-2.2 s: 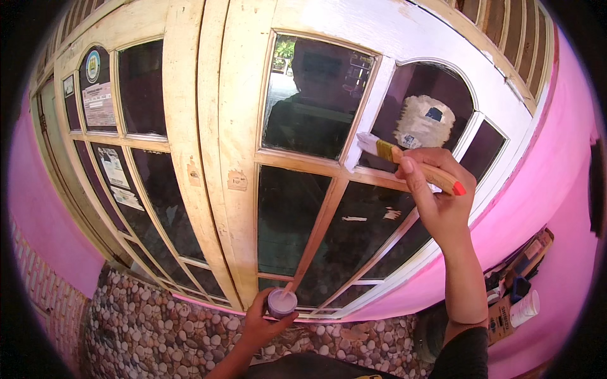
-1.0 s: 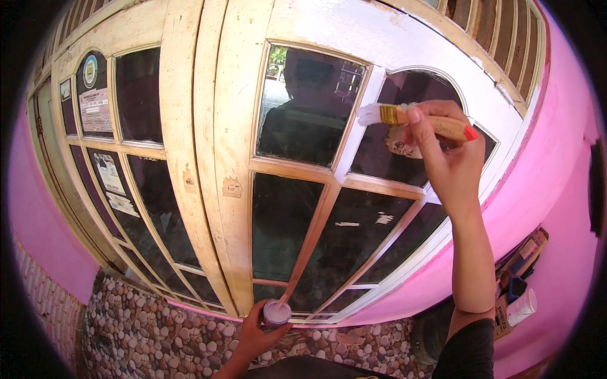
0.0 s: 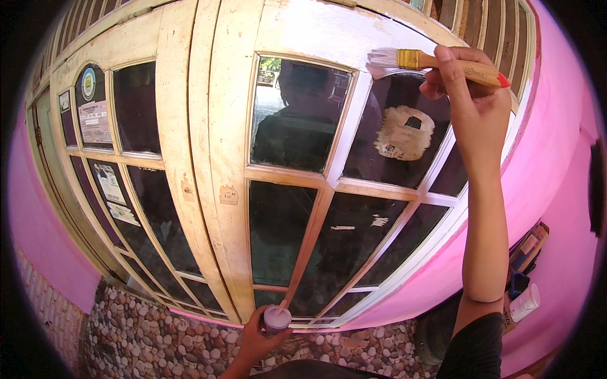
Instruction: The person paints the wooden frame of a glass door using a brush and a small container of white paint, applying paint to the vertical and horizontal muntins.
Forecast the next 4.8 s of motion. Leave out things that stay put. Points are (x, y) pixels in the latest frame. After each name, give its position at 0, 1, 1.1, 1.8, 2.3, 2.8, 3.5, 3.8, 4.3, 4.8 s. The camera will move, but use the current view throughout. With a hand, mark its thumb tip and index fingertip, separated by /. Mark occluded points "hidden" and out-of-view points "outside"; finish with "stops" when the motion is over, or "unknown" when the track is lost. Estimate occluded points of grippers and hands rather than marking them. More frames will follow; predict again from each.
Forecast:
wooden paintbrush with red tip: (438, 64) (377, 270) (381, 273) (378, 291) (370, 288) (367, 278) (354, 277) (357, 277) (360, 275) (385, 219)
small paint cup with stir stick: (277, 319) (291, 316) (298, 315) (326, 306) (330, 307) (326, 302) (313, 299) (314, 296) (317, 293) (308, 293)
left hand: (292, 331)/(272, 307) (307, 328)/(287, 305) (314, 327)/(294, 304) (338, 319)/(319, 293) (346, 317)/(325, 293) (339, 315)/(320, 288) (326, 315)/(309, 285) (327, 312)/(311, 281) (328, 308)/(313, 279) (321, 308)/(304, 279)
right hand: (442, 53)/(436, 57) (384, 271)/(378, 265) (390, 271)/(383, 267) (377, 292)/(373, 291) (365, 291)/(363, 289) (368, 276)/(364, 275) (356, 272)/(351, 273) (368, 263)/(362, 272) (379, 260)/(369, 270) (408, 219)/(398, 218)

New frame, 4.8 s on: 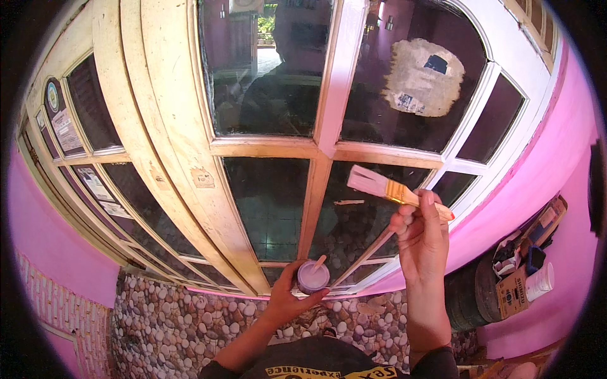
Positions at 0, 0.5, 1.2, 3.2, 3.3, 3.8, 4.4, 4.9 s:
wooden paintbrush with red tip: (401, 194) (406, 188) (430, 203) (450, 213) (446, 212) (454, 213) (439, 210) (440, 209)
small paint cup with stir stick: (313, 277) (308, 280) (301, 290) (303, 292) (302, 292) (307, 291) (312, 291) (314, 291)
left hand: (327, 294)/(308, 261) (323, 297)/(304, 266) (316, 306)/(296, 277) (319, 307)/(300, 279) (319, 307)/(299, 279) (323, 308)/(304, 278) (326, 310)/(308, 277) (329, 309)/(310, 276)
right hand: (431, 195)/(417, 193) (420, 199)/(419, 190) (436, 213)/(437, 205) (444, 224)/(455, 207) (438, 228)/(449, 209) (447, 223)/(458, 208) (436, 224)/(448, 208) (437, 221)/(449, 206)

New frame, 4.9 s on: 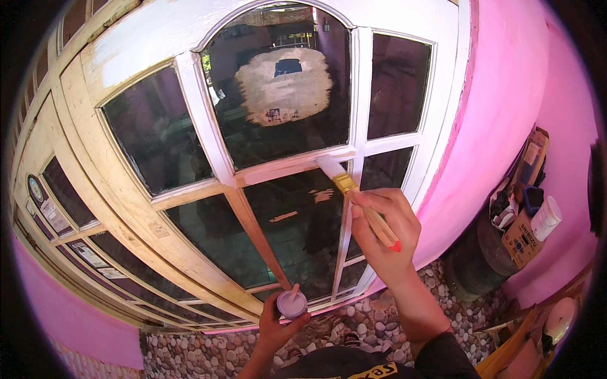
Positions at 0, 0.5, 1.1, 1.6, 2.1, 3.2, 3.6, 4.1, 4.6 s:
wooden paintbrush with red tip: (358, 199) (365, 251) (355, 280) (353, 283) (361, 282) stops
small paint cup with stir stick: (291, 304) (296, 298) (325, 297) (329, 300) (336, 300) stops
left hand: (310, 318)/(284, 291) (314, 311)/(289, 285) (339, 311)/(320, 283) (340, 317)/(312, 279) (323, 350)/(325, 346) (322, 356)/(325, 353) (328, 356)/(335, 352) (335, 349)/(336, 346) (317, 360)/(329, 355)
right hand: (362, 212)/(365, 194) (372, 267)/(367, 253) (322, 318)/(351, 291) (321, 318)/(349, 293) (329, 315)/(356, 292) (328, 317)/(356, 293) (325, 319)/(353, 295) (328, 317)/(352, 295) (330, 317)/(355, 296)

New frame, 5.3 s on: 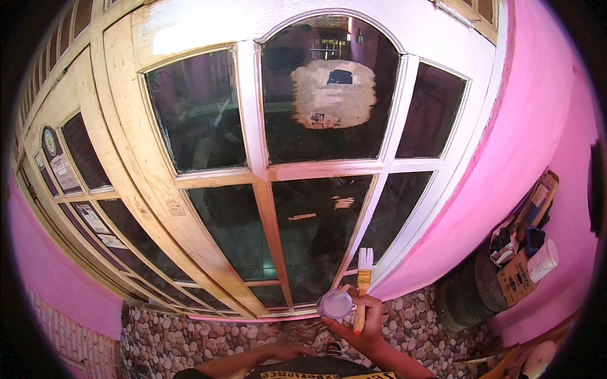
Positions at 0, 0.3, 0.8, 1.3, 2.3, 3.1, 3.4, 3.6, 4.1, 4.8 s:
wooden paintbrush with red tip: (363, 290) (361, 291) (361, 292) (353, 286) (362, 280) (324, 278) (326, 274) (333, 271) (350, 270) (372, 263)
small paint cup with stir stick: (336, 305) (334, 306) (335, 306) (326, 301) (306, 291) (299, 294) (299, 293) (299, 291) (308, 286) (326, 271)
left hand: (310, 360)/(317, 359) (315, 344)/(315, 341) (310, 340)/(312, 331) (331, 322)/(318, 280) (319, 305)/(300, 277) (313, 307)/(294, 279) (313, 308)/(292, 279) (313, 306)/(293, 278) (320, 303)/(299, 272) (337, 288)/(318, 257)
right hand: (327, 320)/(357, 302) (325, 321)/(355, 302) (324, 321)/(353, 303) (317, 319)/(344, 297) (372, 281)/(366, 271) (320, 279)/(317, 277) (324, 271)/(321, 273) (339, 260)/(334, 267) (369, 254)/(364, 265) (394, 250)/(388, 260)

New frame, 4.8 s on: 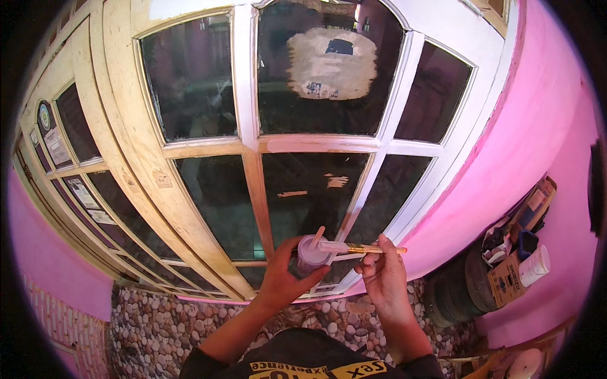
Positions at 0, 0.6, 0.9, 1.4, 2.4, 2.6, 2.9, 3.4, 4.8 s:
wooden paintbrush with red tip: (362, 248) (384, 214) (403, 174) (376, 167) (365, 183) (378, 184) (370, 184) (380, 185) (291, 186)
small paint cup with stir stick: (314, 254) (322, 241) (318, 254) (300, 280) (289, 283) (290, 284) (294, 286) (295, 285) (280, 287)
left hand: (325, 272)/(306, 238) (337, 258)/(314, 229) (335, 268)/(311, 241) (318, 295)/(293, 269) (302, 300)/(288, 270) (302, 303)/(288, 270) (305, 305)/(290, 272) (305, 304)/(290, 273) (293, 304)/(279, 273)
right hand: (386, 236)/(379, 246) (407, 207)/(398, 214) (427, 174)/(415, 174) (389, 174)/(387, 162) (365, 197)/(372, 180) (374, 197)/(383, 179) (367, 196)/(374, 180) (377, 196)/(385, 181) (295, 201)/(292, 180)

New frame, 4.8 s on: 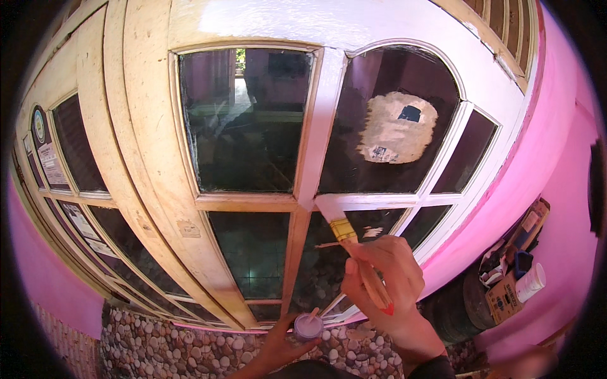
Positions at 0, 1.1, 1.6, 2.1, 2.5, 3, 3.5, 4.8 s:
wooden paintbrush with red tip: (354, 250) (358, 252) (349, 253) (352, 250) (359, 250) (374, 250) (384, 250) (426, 247)
left hand: (322, 344)/(304, 314) (313, 347)/(296, 318) (313, 348)/(295, 318) (310, 345)/(295, 318) (310, 345)/(295, 318) (311, 346)/(295, 318) (316, 345)/(299, 319) (321, 345)/(304, 318)
right hand: (353, 262)/(360, 247) (350, 267)/(361, 246) (343, 266)/(353, 249) (346, 261)/(358, 246) (359, 254)/(367, 247) (370, 259)/(378, 244) (376, 259)/(387, 248) (418, 255)/(428, 250)

